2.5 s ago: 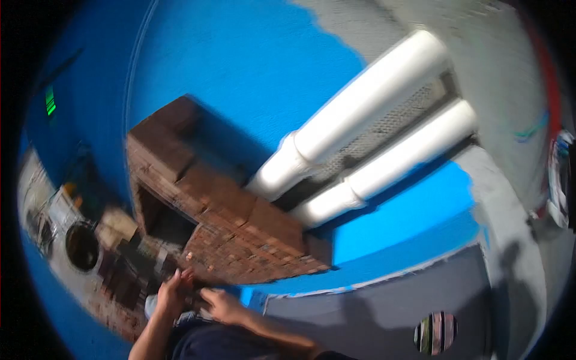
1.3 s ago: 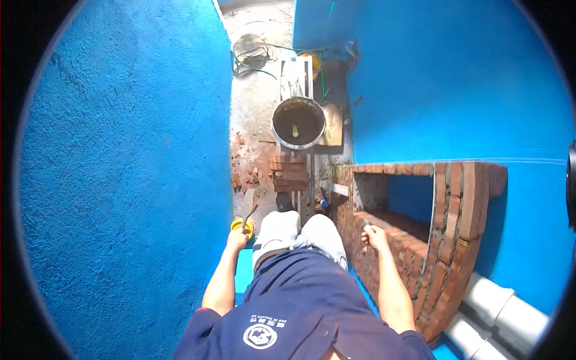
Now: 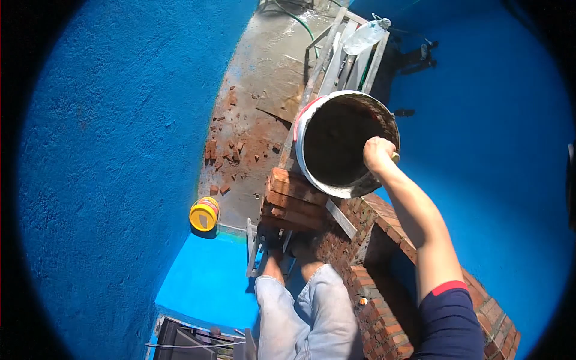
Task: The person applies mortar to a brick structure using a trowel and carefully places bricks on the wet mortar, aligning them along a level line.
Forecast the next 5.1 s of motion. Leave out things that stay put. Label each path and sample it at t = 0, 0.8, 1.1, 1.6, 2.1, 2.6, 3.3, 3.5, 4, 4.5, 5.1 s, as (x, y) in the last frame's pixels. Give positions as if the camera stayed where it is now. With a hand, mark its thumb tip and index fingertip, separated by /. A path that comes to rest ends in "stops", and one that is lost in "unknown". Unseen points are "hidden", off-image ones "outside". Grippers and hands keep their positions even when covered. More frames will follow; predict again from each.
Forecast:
trowel with yellow-green handle: (389, 155) (341, 141) (358, 150) (448, 335) hidden hidden hidden hidden hidden hidden hidden
narrow metal brick knife: hidden (231, 336) (220, 329) (193, 284) (344, 338) hidden (522, 336) (523, 337) hidden hidden hidden
left hand: (251, 353)/(253, 348) (248, 352)/(250, 347) (239, 350)/(242, 344) (201, 308)/(202, 310) (309, 358)/(318, 351) unknown
right hand: (372, 150)/(373, 150) (332, 148)/(333, 154) (339, 166)/(342, 169) (376, 313)/(374, 304) outside unknown

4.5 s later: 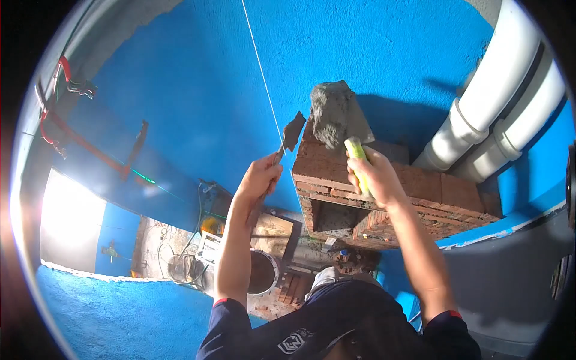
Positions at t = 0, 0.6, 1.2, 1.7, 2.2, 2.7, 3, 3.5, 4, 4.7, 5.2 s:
trowel with yellow-green handle: (348, 135) (370, 149) (351, 138) (354, 95) (321, 84) (337, 94) (308, 103) (339, 121) (345, 84) (366, 138) (371, 144)
narrow metal brick knife: (280, 155) (280, 175) (270, 166) (282, 156) (282, 154) (240, 226) (238, 230) (237, 267) (237, 262) (249, 267) (255, 253)
left hand: (281, 168)/(285, 165) (283, 192)/(284, 175) (269, 181)/(274, 170) (282, 171)/(287, 163) (282, 173)/(285, 164) (243, 240)/(245, 229) (242, 241)/(242, 229) (241, 274)/(241, 274) (240, 268)/(240, 269) (254, 268)/(254, 268) (259, 262)/(260, 260)
right hand: (351, 159)/(351, 162) (392, 197)/(393, 178) (379, 161)/(385, 158) (373, 112)/(378, 107) (352, 94)/(353, 95) (375, 90)/(372, 92) (341, 97)/(335, 97) (392, 110)/(370, 111) (378, 99)/(376, 99) (404, 176)/(394, 160) (400, 177)/(399, 164)

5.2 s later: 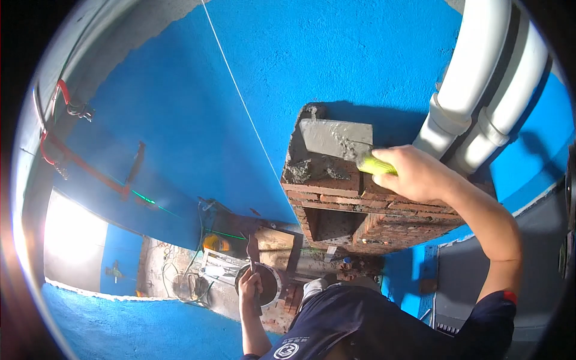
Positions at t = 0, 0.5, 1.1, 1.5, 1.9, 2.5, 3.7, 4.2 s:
trowel with yellow-green handle: (347, 147) (373, 170) (372, 150) (366, 113) (332, 128) (343, 161) (337, 131) (326, 141)
narrow metal brick knife: (253, 265) (259, 262) (259, 258) (258, 267) (252, 276) (268, 281) (277, 304) (275, 313)
left hand: (257, 274)/(259, 271) (263, 270)/(263, 270) (263, 266)/(264, 264) (262, 274)/(263, 271) (257, 281)/(259, 276) (273, 287)/(273, 279) (288, 311)/(288, 308) (285, 317)/(285, 316)
right hand: (378, 176)/(378, 163) (392, 171)/(400, 181) (392, 147)/(401, 166) (385, 133)/(383, 126) (365, 149)/(353, 140) (386, 179)/(372, 160) (374, 149)/(357, 132) (374, 150)/(353, 136)

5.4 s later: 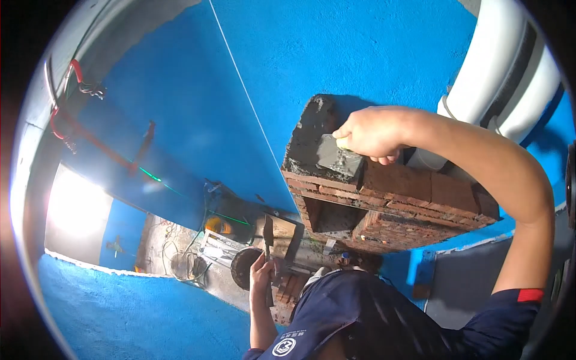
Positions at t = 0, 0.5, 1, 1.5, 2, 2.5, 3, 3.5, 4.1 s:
trowel with yellow-green handle: (340, 153) (382, 164) (399, 174) (412, 177) (408, 178) (405, 186) (345, 169) (325, 197) (318, 213)
narrow metal brick knife: (268, 251) (264, 248) (269, 247) (269, 247) (270, 247) (272, 245) (273, 249) (260, 264) (264, 265)
left hand: (272, 261)/(274, 255) (267, 260)/(268, 259) (270, 258)/(272, 258) (270, 258)/(272, 259) (270, 259)/(273, 257) (271, 258)/(274, 250) (275, 259)/(277, 259) (263, 273)/(265, 265) (267, 274)/(269, 265)
right hand: (346, 146)/(340, 142) (401, 157)/(392, 147) (425, 173)/(414, 164) (433, 184)/(421, 171) (437, 193)/(427, 176) (435, 203)/(426, 185) (386, 184)/(376, 166) (349, 235)/(350, 229) (338, 240)/(342, 238)

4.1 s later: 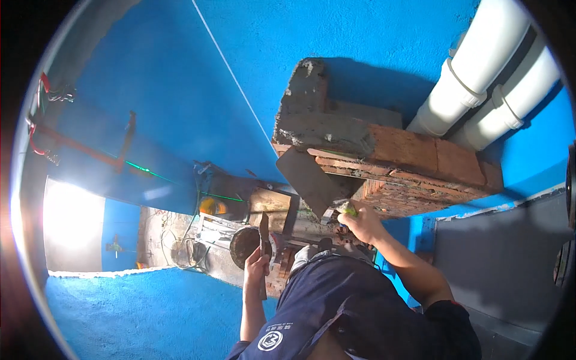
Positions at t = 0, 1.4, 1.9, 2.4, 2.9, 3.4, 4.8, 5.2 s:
trowel with yellow-green handle: (317, 187) (377, 170) (379, 163) (326, 179) (318, 177) (382, 173) (256, 232) (265, 229)
narrow metal brick knife: (263, 247) (269, 235) (268, 237) (264, 242) (263, 245) (266, 249) (394, 321) (394, 316)
left hand: (267, 256)/(268, 246) (271, 247)/(274, 238) (271, 249)/(273, 240) (269, 252)/(270, 242) (267, 254)/(268, 245) (271, 259)/(272, 248) (401, 320)/(406, 321) (412, 309)/(416, 308)
right hand: (340, 216)/(344, 213) (397, 203)/(393, 210) (403, 191)/(397, 200) (346, 226)/(353, 209) (350, 210)/(353, 191) (405, 215)/(401, 216) (264, 234)/(270, 227) (272, 230)/(275, 228)

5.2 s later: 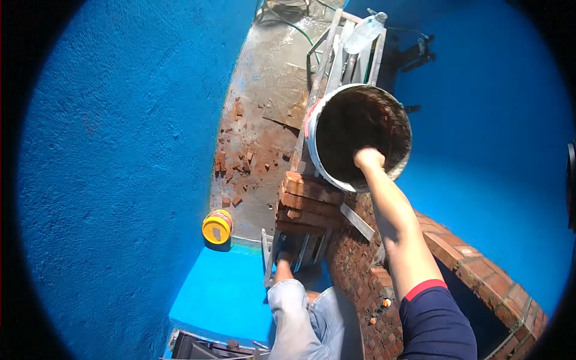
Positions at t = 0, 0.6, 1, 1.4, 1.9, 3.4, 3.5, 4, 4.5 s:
trowel with yellow-green handle: (362, 144) (353, 133) (370, 154) (443, 341) hidden hidden hidden hidden hidden
narrow metal brick knife: (232, 349) (238, 341) (224, 328) (231, 310) (240, 288) (257, 251) (261, 247) (260, 252) (284, 253)
left hand: outside outside (226, 347)/(228, 345) (234, 325)/(235, 321) (232, 298)/(229, 303) (248, 259)/(240, 264) (247, 254)/(239, 260) (255, 254)/(245, 261) (271, 259)/(262, 266)
right hand: (360, 159)/(363, 162) (364, 141)/(368, 155) (387, 176)/(380, 182) outside unknown

